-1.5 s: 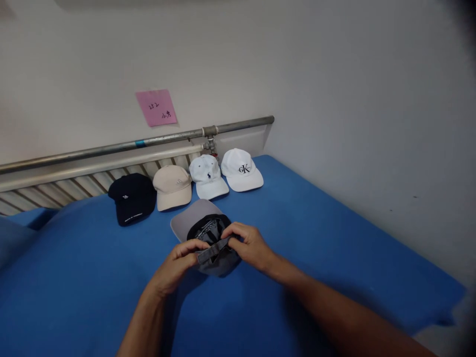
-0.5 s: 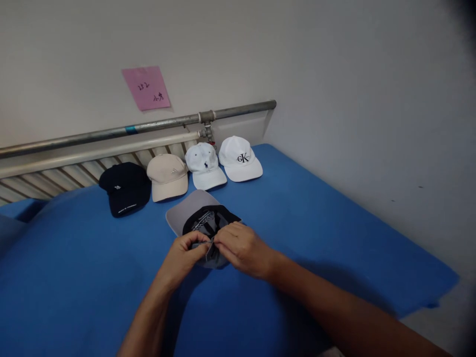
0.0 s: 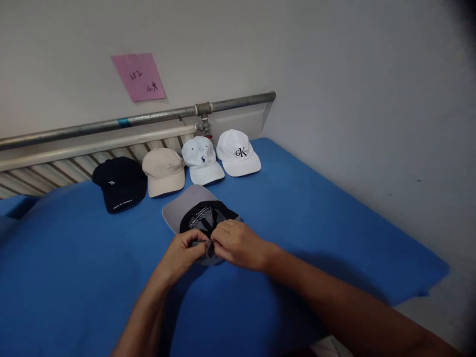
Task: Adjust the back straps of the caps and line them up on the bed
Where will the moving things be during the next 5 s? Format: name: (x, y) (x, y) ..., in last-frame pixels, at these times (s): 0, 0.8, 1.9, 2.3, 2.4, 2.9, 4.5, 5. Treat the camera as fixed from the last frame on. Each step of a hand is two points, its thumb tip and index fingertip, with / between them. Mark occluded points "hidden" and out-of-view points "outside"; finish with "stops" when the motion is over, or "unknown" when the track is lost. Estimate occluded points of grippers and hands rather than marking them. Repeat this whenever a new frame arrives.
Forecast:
gray baseball cap: (199, 220) (197, 220) (197, 221) (196, 223) (195, 223) (200, 226) (186, 253) outside
left hand: (211, 243)/(208, 246) (207, 237)/(203, 242) (206, 242)/(203, 246) (204, 241)/(203, 243) (205, 242)/(204, 243) (200, 249)/(199, 246) (142, 251)/(149, 237) outside
right hand: (214, 242)/(216, 244) (213, 239)/(210, 243) (216, 240)/(213, 245) (219, 232)/(209, 222) (214, 241)/(206, 236) (224, 229)/(220, 232) (243, 194)/(242, 196) unknown

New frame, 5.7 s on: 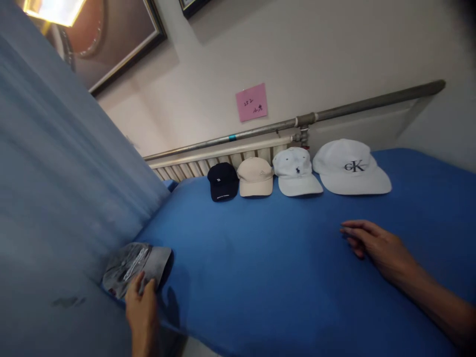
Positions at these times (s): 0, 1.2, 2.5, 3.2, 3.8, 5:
gray baseball cap: (136, 269) (185, 248) stops
dark navy baseball cap: (223, 181) (223, 181) (312, 237) (324, 234) stops
left hand: (152, 279)/(146, 274) (224, 211)/(221, 204) (277, 242)/(283, 239) (304, 247)/(304, 243) (308, 252)/(316, 250) (302, 254)/(306, 242)
right hand: (343, 226)/(340, 226) (330, 227)/(326, 226) (339, 232)/(330, 225) (317, 246)/(317, 243) (326, 251)/(310, 241) (327, 247)/(322, 247)

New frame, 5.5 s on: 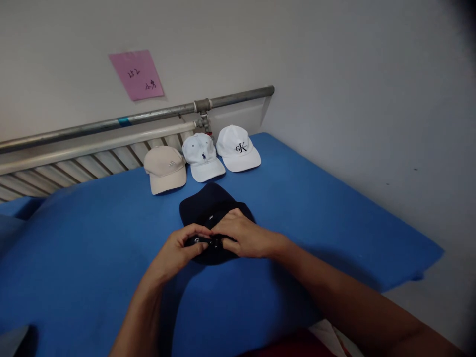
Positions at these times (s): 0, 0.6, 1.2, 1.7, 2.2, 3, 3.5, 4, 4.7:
dark navy baseball cap: (213, 218) (212, 230) (213, 243) hidden hidden outside stops
beige baseball cap: (165, 170) (165, 170) (165, 170) (165, 170) (165, 170) (165, 168) (174, 183) (193, 241) (214, 221)
left hand: (208, 245)/(211, 234) (191, 236)/(193, 228) (183, 227)/(188, 217) outside outside (156, 182)/(159, 181) (163, 218)/(158, 212) (155, 214)/(162, 204) (195, 235)/(199, 232)
right hand: (223, 239)/(211, 239) (229, 213)/(226, 218) (259, 185)/(253, 183) (251, 183)/(248, 186) unknown

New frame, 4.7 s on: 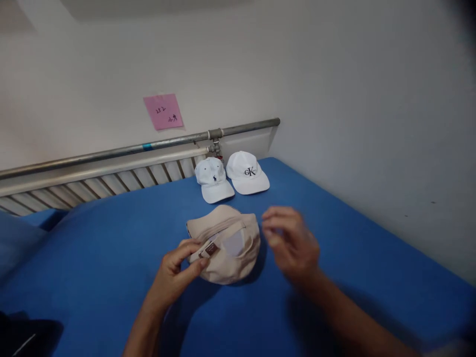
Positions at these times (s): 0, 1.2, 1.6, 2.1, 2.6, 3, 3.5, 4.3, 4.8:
beige baseball cap: (225, 245) (224, 245) (222, 247) (219, 248) (219, 249) (219, 251) (227, 248) (113, 238) outside
left hand: (206, 259)/(210, 256) (215, 265)/(227, 260) (214, 263)/(225, 258) (218, 262)/(226, 264) (216, 260)/(224, 265) (219, 265)/(227, 263) (186, 247)/(194, 231) (96, 283)/(96, 283) outside
right hand: (262, 230)/(256, 225) (237, 253)/(221, 251) (234, 250)/(227, 253) (225, 261)/(220, 262) (234, 253)/(231, 253) (234, 254)/(224, 256) (258, 219)/(259, 217) (269, 206)/(269, 207) (261, 214)/(262, 212)

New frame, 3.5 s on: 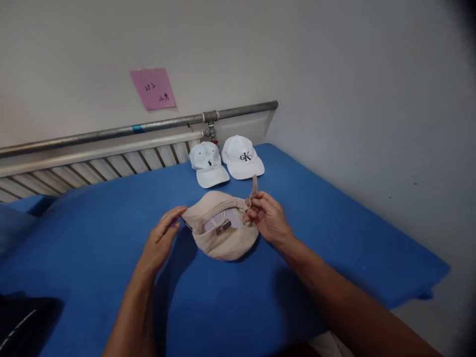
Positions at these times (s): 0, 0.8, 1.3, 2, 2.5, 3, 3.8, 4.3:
beige baseball cap: (222, 226) (26, 241) outside hidden hidden (38, 267) stops
white cap with polo logo: (208, 165) (208, 165) (208, 165) (208, 165) (210, 179) (240, 232) (232, 224) (223, 225)
left hand: (182, 227)/(189, 213) (92, 260)/(92, 260) outside (208, 186)/(211, 186) (200, 201)/(198, 197) (195, 215)/(189, 203) (217, 246)/(220, 237) (218, 231)/(222, 224)
right hand: (253, 200)/(254, 198) (264, 189)/(264, 190) (256, 197)/(257, 195) (243, 205)/(241, 203) (246, 194)/(242, 195) (244, 204)/(249, 204) (242, 200)/(243, 200) (235, 222)/(230, 223)

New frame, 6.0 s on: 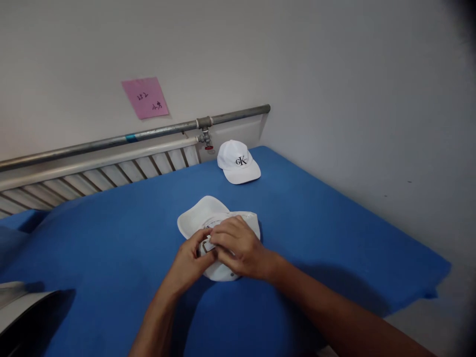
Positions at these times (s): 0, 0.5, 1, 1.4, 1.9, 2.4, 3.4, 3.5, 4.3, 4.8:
white cap with polo logo: (217, 236) (217, 239) (217, 240) (219, 240) (221, 244) (173, 210) outside outside hidden hidden
white cap with CK logo: (238, 162) (238, 162) (238, 162) (238, 162) (238, 162) (238, 162) (238, 162) (238, 162) (236, 159) (232, 152)
left hand: (217, 249)/(219, 232) (217, 254)/(220, 233) (217, 247)/(223, 243) (217, 255)/(223, 249) (184, 227)/(192, 220) (114, 258)/(117, 252) (78, 278)/(86, 271) (111, 268)/(117, 262) (217, 221)/(214, 219) (209, 216)/(209, 213)
right hand: (223, 240)/(214, 241) (224, 236)/(216, 238) (227, 237)/(220, 240) (236, 224)/(231, 227) (247, 214)/(244, 216) (267, 191)/(267, 192) (250, 202)/(252, 201) (250, 203)/(251, 201) (251, 169)/(247, 170) (244, 173)/(247, 172)

